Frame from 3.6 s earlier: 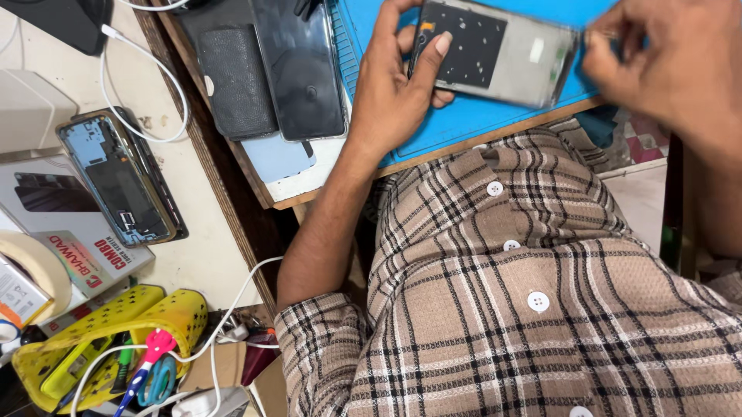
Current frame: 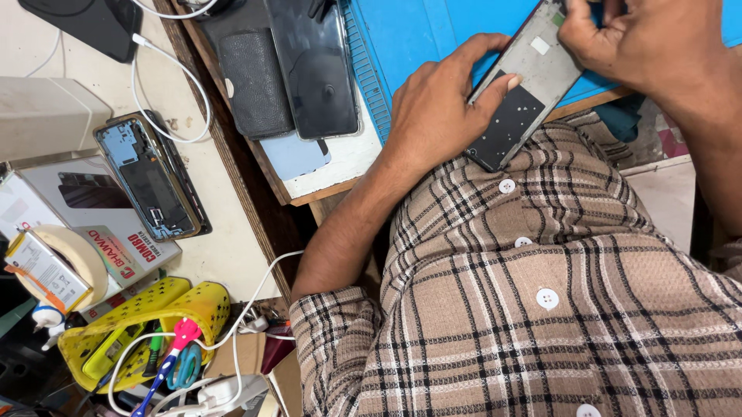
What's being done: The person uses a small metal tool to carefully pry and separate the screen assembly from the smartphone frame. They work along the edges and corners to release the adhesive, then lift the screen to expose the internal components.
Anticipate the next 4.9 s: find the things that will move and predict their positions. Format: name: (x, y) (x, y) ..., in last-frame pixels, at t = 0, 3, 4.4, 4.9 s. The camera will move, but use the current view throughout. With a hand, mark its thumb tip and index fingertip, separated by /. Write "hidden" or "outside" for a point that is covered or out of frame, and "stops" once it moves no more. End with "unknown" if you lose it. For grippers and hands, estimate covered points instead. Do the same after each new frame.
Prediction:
left hand: (513, 80)/(502, 37) (517, 105)/(497, 10) stops

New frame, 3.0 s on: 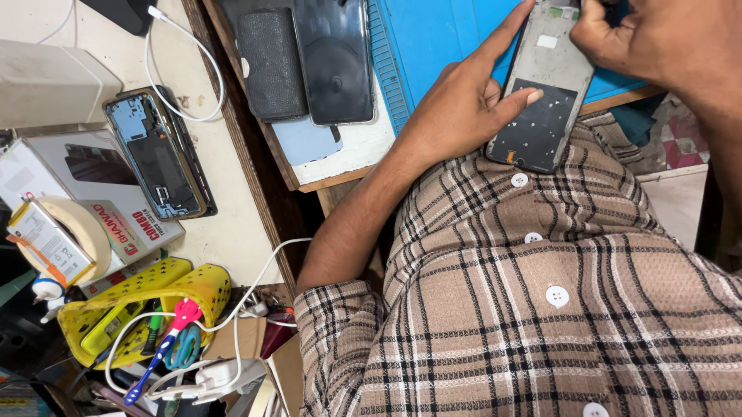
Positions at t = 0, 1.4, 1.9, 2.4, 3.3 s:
right hand: (593, 0)/(602, 0) (577, 7)/(591, 3) (615, 14)/(621, 11) (594, 5)/(615, 16) (565, 6)/(594, 19)

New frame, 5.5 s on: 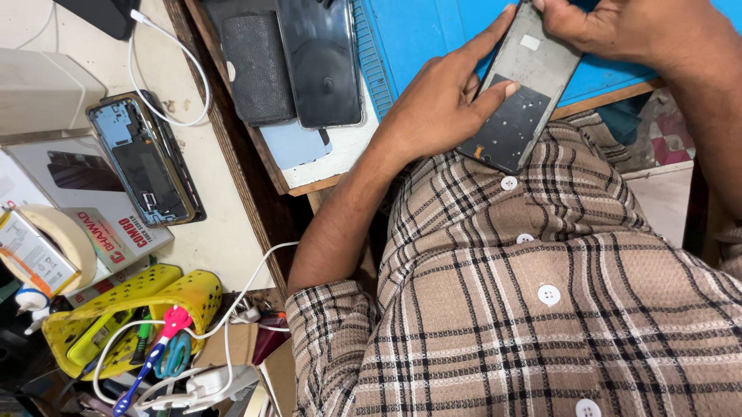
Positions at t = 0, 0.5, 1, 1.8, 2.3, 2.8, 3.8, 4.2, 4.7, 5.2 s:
smartphone frame with grey metal plate and black patch: (522, 86) (521, 85) (522, 84) (523, 79) (531, 77) (567, 47) (530, 80) (556, 69) (548, 71) (549, 71)
left hand: (510, 90)/(506, 6) (512, 91)/(507, 4) (512, 89)/(504, 3) (512, 86)/(509, 1) (513, 81)/outside (553, 116)/(491, 4) (465, 115)/(472, 50) (495, 84)/(493, 32) (500, 103)/(494, 29) (498, 100)/(499, 30)

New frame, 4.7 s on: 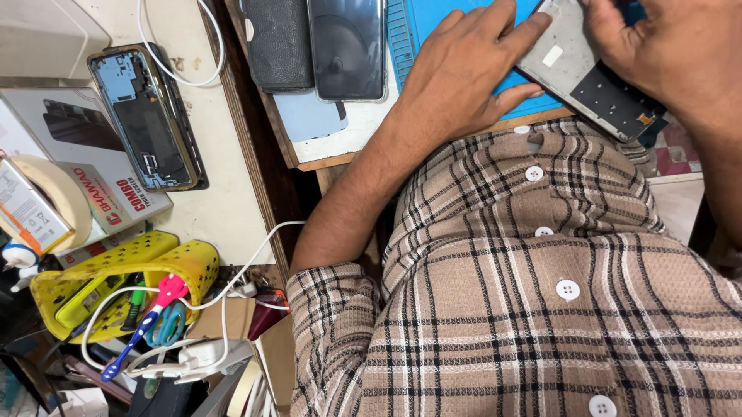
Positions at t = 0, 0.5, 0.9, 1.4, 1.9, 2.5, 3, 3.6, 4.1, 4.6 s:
left hand: (536, 94)/(543, 13) (534, 90)/(545, 16) (529, 90)/(543, 15) (530, 90)/(546, 15) (529, 87)/(544, 16) (531, 85)/(546, 17) (530, 87)/(543, 18) (532, 85)/(547, 15) (533, 86)/(550, 18) (523, 85)/(538, 11)
right hand: (612, 12)/(618, 26) (597, 11)/(603, 19) (590, 11)/(596, 17) (590, 12)/(594, 16) (595, 6)/(599, 10) (602, 17)/(600, 21) (597, 15)/(593, 17) (591, 12)/(591, 11) (591, 14)/(594, 13) outside/(652, 31)

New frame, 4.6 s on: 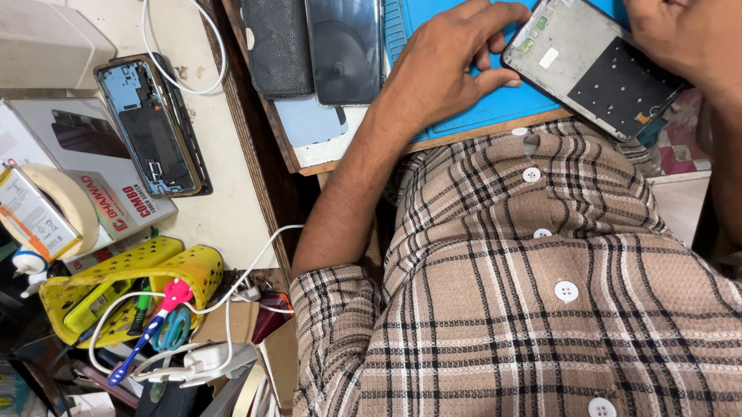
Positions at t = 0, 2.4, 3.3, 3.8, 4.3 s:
smartphone frame with grey metal plate and black patch: (594, 65) (568, 79) (566, 80) (565, 83) (574, 82)
left hand: (517, 85)/(528, 13) (506, 111)/outside (505, 109)/(529, 5) (506, 111)/(528, 5) (508, 112)/(527, 12)

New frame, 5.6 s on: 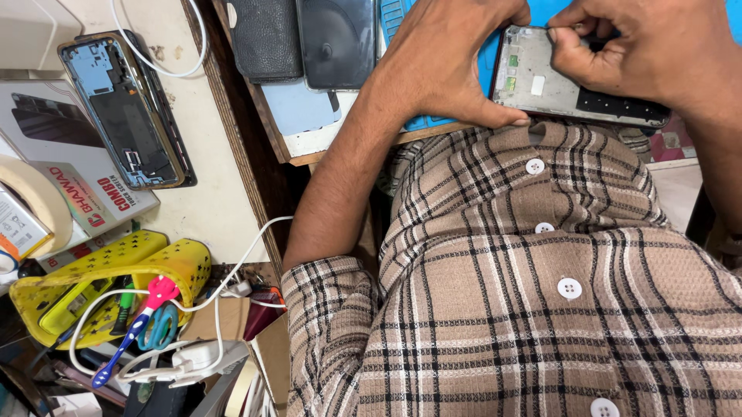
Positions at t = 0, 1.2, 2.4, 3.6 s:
small metal pry tool: (547, 29) (631, 41) (552, 25) (620, 36)
right hand: (556, 43)/(575, 29) (643, 48)/(648, 40) (563, 36)/(571, 15) (624, 46)/(637, 34)

